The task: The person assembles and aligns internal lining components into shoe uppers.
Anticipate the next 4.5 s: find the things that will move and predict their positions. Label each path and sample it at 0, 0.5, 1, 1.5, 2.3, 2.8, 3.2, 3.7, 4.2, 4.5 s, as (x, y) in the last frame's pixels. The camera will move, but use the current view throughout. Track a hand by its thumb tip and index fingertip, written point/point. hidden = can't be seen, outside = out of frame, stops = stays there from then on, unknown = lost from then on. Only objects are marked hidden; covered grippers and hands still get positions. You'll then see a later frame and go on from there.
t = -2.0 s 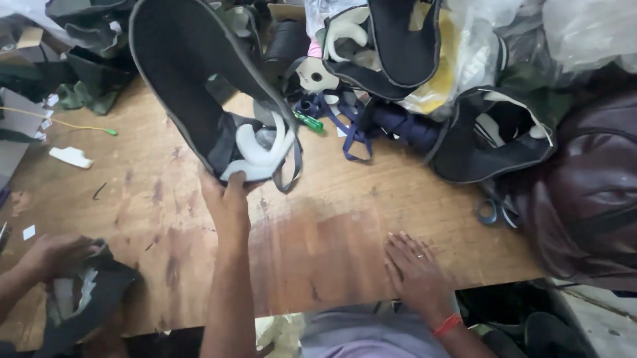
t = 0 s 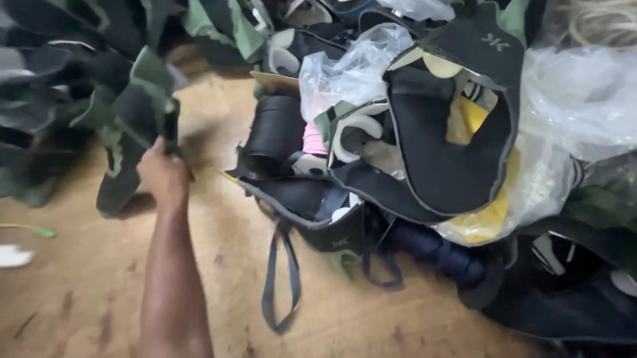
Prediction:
black and green shoe upper with grey lining: (144, 124) (274, 277) outside outside outside outside outside outside outside outside
black shoe upper with dark green collar: (121, 174) outside stops
left hand: (172, 153)/(166, 139) outside/(247, 332) outside outside outside outside outside outside outside outside

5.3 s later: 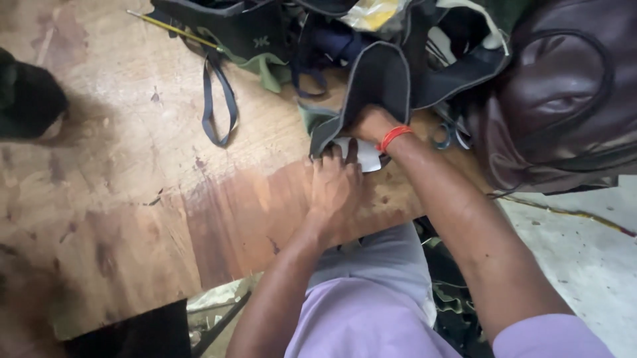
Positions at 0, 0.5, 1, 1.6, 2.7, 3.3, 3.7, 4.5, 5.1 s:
black and green shoe upper with grey lining: (363, 104) (370, 133) (364, 142) (360, 143) (364, 157) (349, 130) (361, 126) (355, 138) (358, 157)
left hand: (358, 167)/(351, 141) (359, 170)/(357, 160) (365, 161)/(365, 149) (358, 175)/(354, 164) (350, 191)/(368, 172) (352, 162)/(349, 143) (345, 154)/(353, 140) (341, 176)/(347, 156) (335, 215)/(339, 205)
right hand: (346, 132)/(351, 129) (361, 142)/(357, 146) (364, 150)/(361, 137) (356, 165)/(353, 154) (357, 174)/(353, 150) (364, 171)/(361, 160) (370, 159)/(364, 146) (367, 176)/(362, 165) (373, 179)/(368, 158)

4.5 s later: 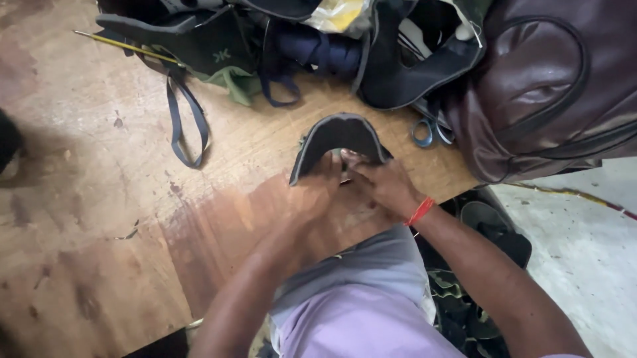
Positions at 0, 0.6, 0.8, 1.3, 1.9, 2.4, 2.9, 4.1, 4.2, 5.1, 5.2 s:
black and green shoe upper with grey lining: (338, 142) (344, 161) (347, 161) (340, 159) (272, 158) (276, 160) (286, 161) (295, 166) stops
left hand: (328, 182)/(332, 161) (326, 223)/(329, 212) (328, 223)/(325, 229) (333, 202)/(333, 201) (284, 160)/(288, 145) (292, 158)/(286, 147) (303, 167)/(300, 152) (324, 164)/(318, 150) (322, 157)/(318, 148) (315, 164)/(317, 152) (313, 173)/(315, 159)
right hand: (354, 182)/(349, 170) (362, 183)/(354, 162) (353, 179)/(343, 167) (342, 171)/(334, 153) (303, 171)/(307, 167) (321, 178)/(323, 173) (326, 173)/(318, 160) (330, 166)/(323, 155) (331, 161)/(326, 151) (337, 185)/(330, 173) (336, 191)/(329, 178)

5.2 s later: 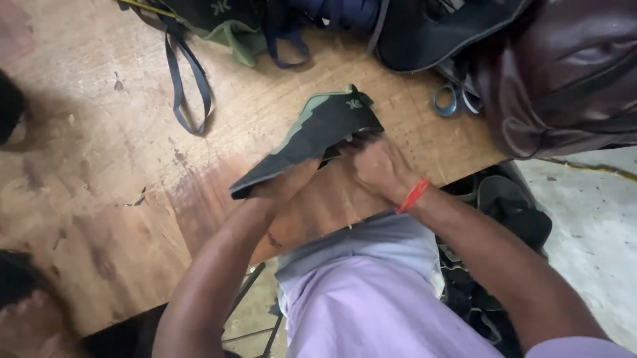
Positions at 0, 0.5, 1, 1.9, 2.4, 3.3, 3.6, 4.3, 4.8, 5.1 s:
black and green shoe upper with grey lining: (311, 137) (316, 137) (316, 127) (334, 131) (318, 146) (364, 118) (357, 129) (355, 127) (347, 122) (349, 123)
left hand: (325, 142)/(328, 128) (315, 152)/(318, 134) (319, 149)/(325, 125) (354, 187)/(352, 162) (363, 176)/(360, 148) (338, 137)/(331, 132) (319, 147)/(319, 133) (320, 148)/(315, 142) (319, 154)/(312, 153) (319, 158)/(319, 151)
right hand: (349, 162)/(342, 149) (322, 199)/(329, 152) (320, 188)/(324, 143) (333, 152)/(324, 132) (348, 125)/(328, 103) (350, 134)/(343, 116) (358, 147)/(339, 126) (335, 149)/(334, 112) (345, 120)/(339, 104) (345, 110)/(345, 109)

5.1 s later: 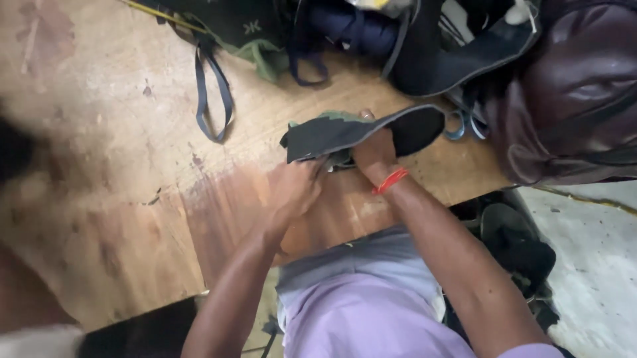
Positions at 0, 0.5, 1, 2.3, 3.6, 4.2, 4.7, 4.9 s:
black and green shoe upper with white padding: (221, 24) (221, 24) (221, 24) (221, 24) (221, 24) (221, 24) (221, 24) (241, 3)
black and green shoe upper with grey lining: (353, 135) (351, 130) (354, 135) (355, 134) (395, 161) (303, 137) (635, 322) (635, 322)
left hand: (323, 167)/(323, 161) (329, 170)/(335, 152) (328, 181)/(334, 155) (359, 220)/(354, 171) (339, 169)/(347, 131) (291, 157)/(290, 145) (292, 46)/(280, 17) outside
right hand: (349, 123)/(350, 122) (356, 129)/(348, 121) (351, 141)/(348, 126) (358, 147)/(349, 136) (337, 196)/(330, 182) (331, 245)/(318, 240) (341, 210)/(342, 195) (343, 211)/(342, 197)

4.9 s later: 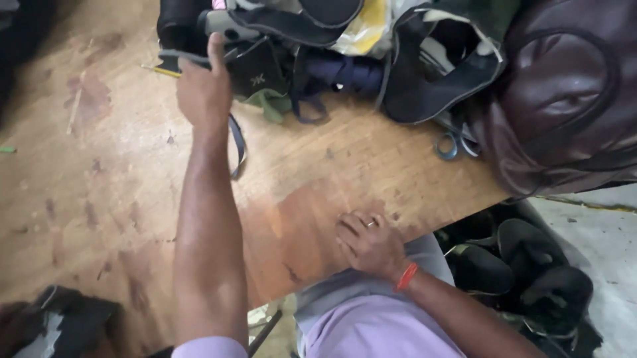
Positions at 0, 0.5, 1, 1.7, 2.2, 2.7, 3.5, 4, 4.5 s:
black and green shoe upper with white padding: (239, 75) (206, 82) (340, 187) (199, 45) (212, 76) stops
black and green shoe upper with white insert: (443, 65) (443, 65) (443, 65) (443, 65) (443, 65) (448, 72) (378, 194) (365, 264) (318, 196)
left hand: (218, 44)/(181, 55) (218, 126)/(235, 129) (278, 199)/(282, 169) (213, 122)/(209, 112) (255, 167)/(253, 156) (256, 167)/(263, 171) (328, 229)/(348, 198) (319, 195)/(307, 164) (324, 228)/(330, 220)
right hand: (339, 241)/(337, 229) (338, 241)/(336, 227) (377, 206)/(396, 176) (388, 197)/(391, 186) (392, 200)/(392, 189) (444, 94)/(451, 95) (400, 207)/(415, 183) (406, 225)/(394, 198) (396, 186)/(396, 185)

